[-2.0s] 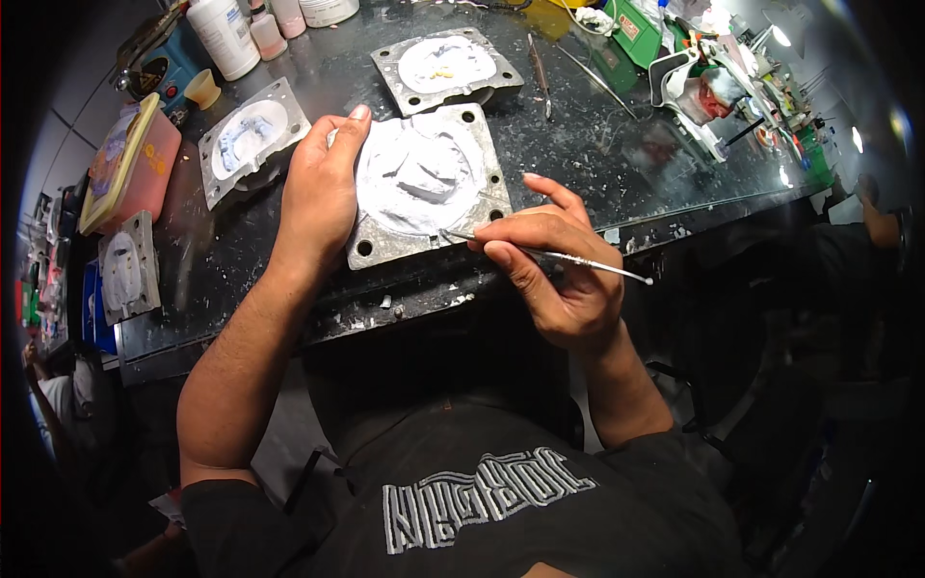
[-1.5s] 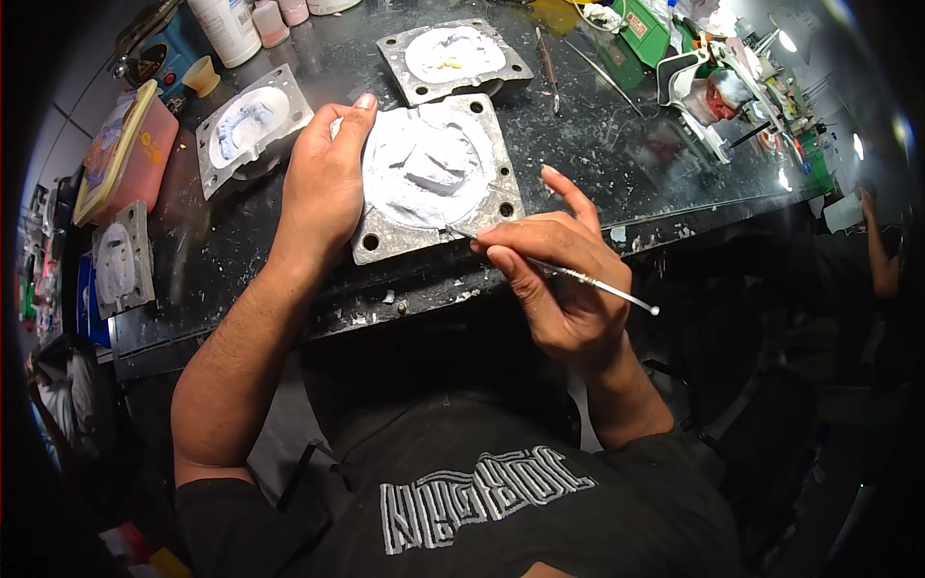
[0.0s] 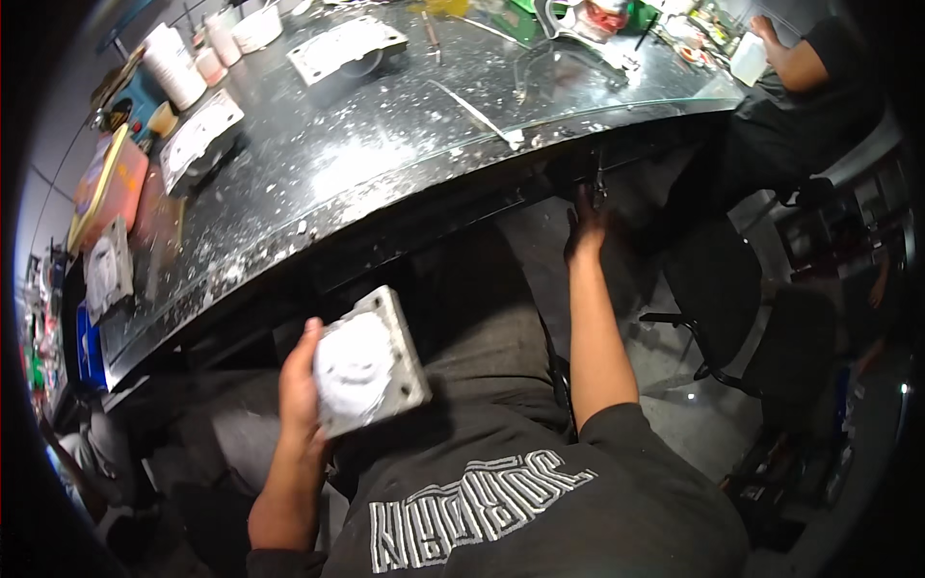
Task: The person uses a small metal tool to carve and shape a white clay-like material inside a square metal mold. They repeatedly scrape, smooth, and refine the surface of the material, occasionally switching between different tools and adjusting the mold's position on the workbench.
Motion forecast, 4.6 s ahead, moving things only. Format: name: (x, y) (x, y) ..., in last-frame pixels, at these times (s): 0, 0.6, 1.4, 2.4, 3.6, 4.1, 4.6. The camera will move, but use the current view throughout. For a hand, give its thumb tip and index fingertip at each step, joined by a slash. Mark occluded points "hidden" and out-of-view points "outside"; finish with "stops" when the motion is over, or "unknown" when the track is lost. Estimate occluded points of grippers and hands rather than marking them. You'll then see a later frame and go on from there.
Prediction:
square metal mold with white plaster impression: (367, 364) (416, 317) (305, 352) (344, 357) (355, 355) stops
metal air blow gun with long nozzle: hidden (636, 254) (456, 425) (415, 431) (608, 368) (565, 381) (433, 382)
left hand: (309, 321)/(345, 325) (375, 282)/(394, 286) (242, 323)/(275, 320) (287, 331)/(315, 328) (293, 328)/(326, 320) (295, 335)/(325, 325) (300, 333)/(328, 324)
right hand: (583, 195)/(595, 190) (646, 274)/(626, 241) (457, 467)/(449, 419) (400, 466)/(425, 421) (579, 413)/(608, 373) (558, 437)/(552, 387) (423, 412)/(441, 372)

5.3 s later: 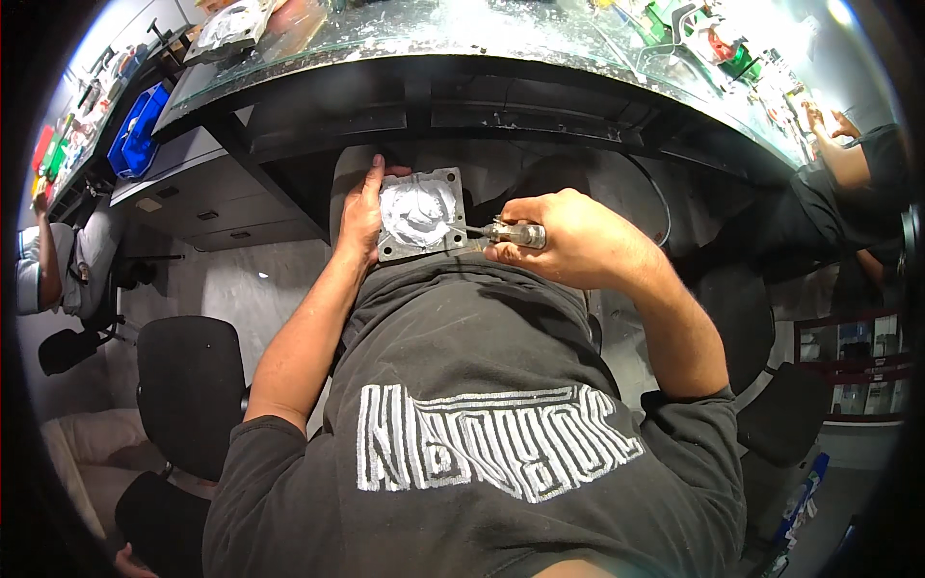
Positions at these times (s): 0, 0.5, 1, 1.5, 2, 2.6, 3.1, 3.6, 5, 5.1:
metal air blow gun with long nozzle: (506, 233) (491, 220) (454, 205) (453, 196) (466, 198) (490, 200) (493, 188) (502, 185) (503, 214) (503, 205)
left hand: (378, 157)/(407, 175) (374, 156)/(412, 176) (365, 155)/(415, 177) (372, 155)/(415, 179) (381, 157)/(415, 179) (395, 165)/(414, 178) (401, 169)/(413, 178) (400, 170)/(412, 178) stops
right hand: (487, 253)/(511, 234) (464, 239)/(492, 222) (434, 232)/(460, 208) (430, 221)/(461, 201) (444, 231)/(470, 208) (461, 221)/(487, 207) (470, 209)/(498, 196) (480, 206)/(505, 195) (479, 229)/(507, 220) (477, 226)/(507, 218)

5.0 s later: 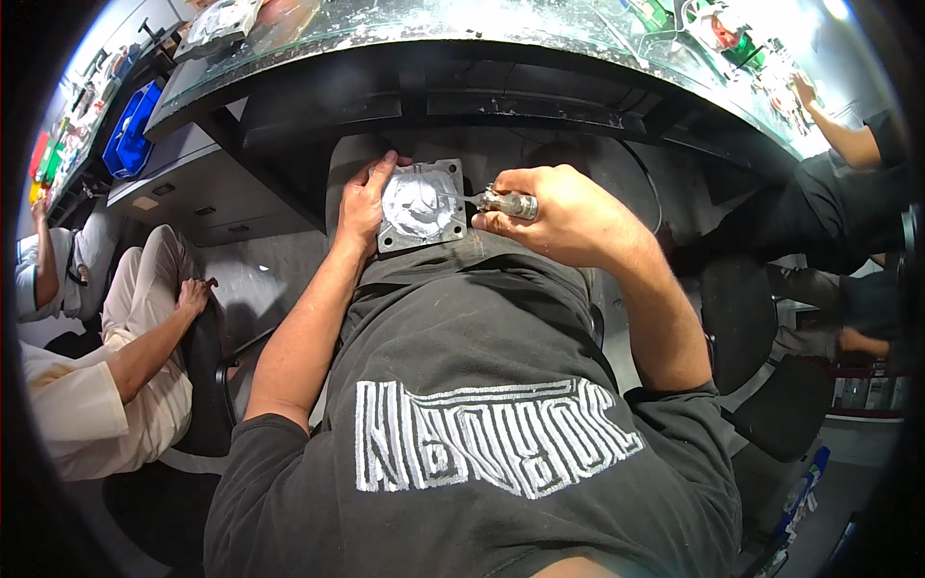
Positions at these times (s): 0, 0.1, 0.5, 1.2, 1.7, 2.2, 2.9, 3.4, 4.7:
square metal mold with white plaster impression: (422, 204) (423, 204) (421, 205) (421, 206) (422, 205) (422, 205) (424, 185) (482, 6) outside
metal air blow gun with long nozzle: (502, 202) (501, 193) (505, 211) (489, 228) (492, 238) (468, 219) (625, 191) (677, 221) hidden
left hand: (392, 154)/(408, 163) (391, 154)/(409, 164) (390, 152)/(409, 164) (389, 153)/(409, 165) (390, 153)/(410, 165) (383, 149)/(409, 166) (383, 138)/(405, 133) outside outside
right hand: (477, 219)/(506, 208) (474, 215)/(506, 207) (481, 229)/(514, 221) (465, 253)/(488, 233) (475, 267)/(499, 247) (449, 239)/(479, 219) (618, 202)/(610, 198) (700, 218)/(688, 200) (568, 208)/(576, 193)

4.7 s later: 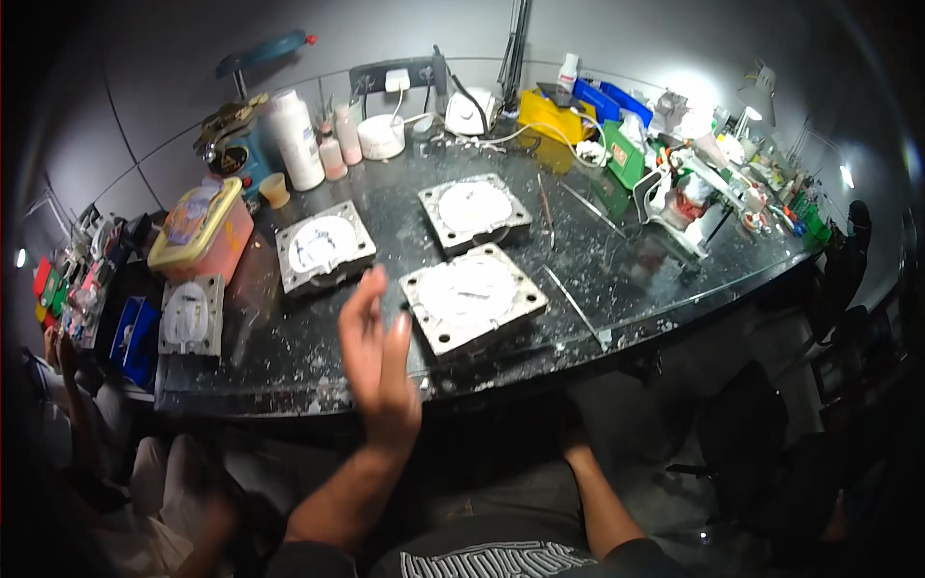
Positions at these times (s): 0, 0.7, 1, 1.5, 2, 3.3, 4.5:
square metal mold with white plaster impression: (473, 298) (473, 298) (473, 298) (473, 298) (468, 302) (417, 268) (405, 272)
square metal mold with yellow teeth in plaster: (474, 211) (474, 211) (474, 211) (431, 192) stops
square metal mold with blue dental arch: (325, 246) (325, 246) (325, 246) (335, 234) (282, 249) hidden (269, 251)
left hand: (396, 330)/(375, 287) outside (498, 520)/(509, 423) (368, 286)/(333, 191) (279, 299)/(285, 210) (367, 146)/(366, 134) (397, 350)/(386, 229)
right hand: (554, 413)/(561, 394) (557, 238)/(547, 183) (502, 242)/(479, 161) (440, 228)/(463, 149) (513, 346)/(490, 245) (491, 269)/(489, 252) (429, 82)/(433, 89)

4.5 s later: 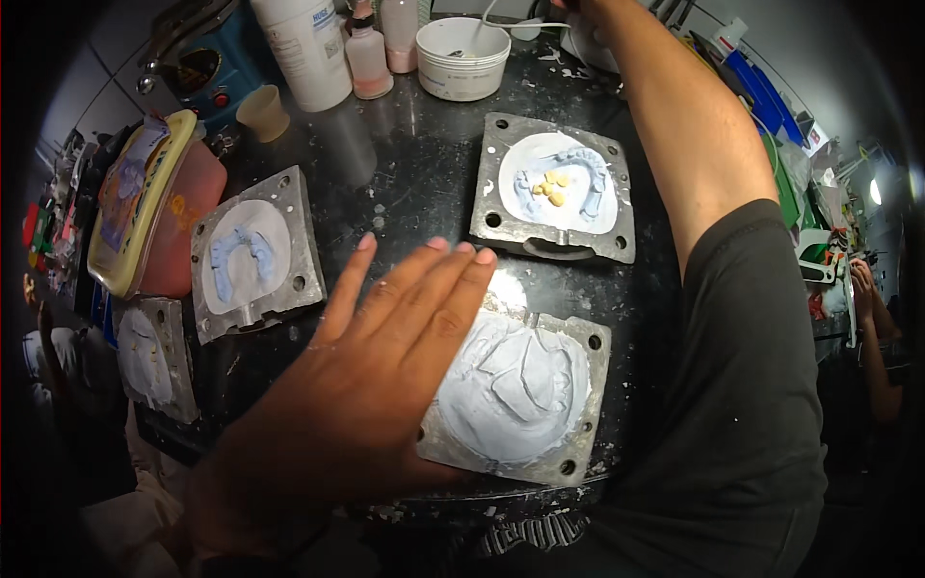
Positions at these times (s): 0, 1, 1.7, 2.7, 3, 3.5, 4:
square metal mold with white plaster impression: (513, 390) (514, 371) (476, 130) (497, 144) stops
square metal mold with yellow teeth in plaster: (555, 188) (555, 188) (609, 367) (524, 344) (540, 351) stops
gray corded rotary handpiece: hidden (583, 172) (609, 333) (779, 212) (770, 217) (753, 225) (732, 235)
left hand: (467, 461)/(478, 263) (523, 447)/(419, 255) (466, 206)/(436, 60) (477, 363)/(506, 242) (489, 342)/(492, 310) (532, 254)/(561, 215) (564, 214)/(558, 175)
right hand: outside (545, 232)/(571, 134) (566, 385)/(608, 272) (757, 178)/(742, 161) (777, 133)/(737, 104) (741, 140)/(726, 137) (707, 156)/(674, 115)

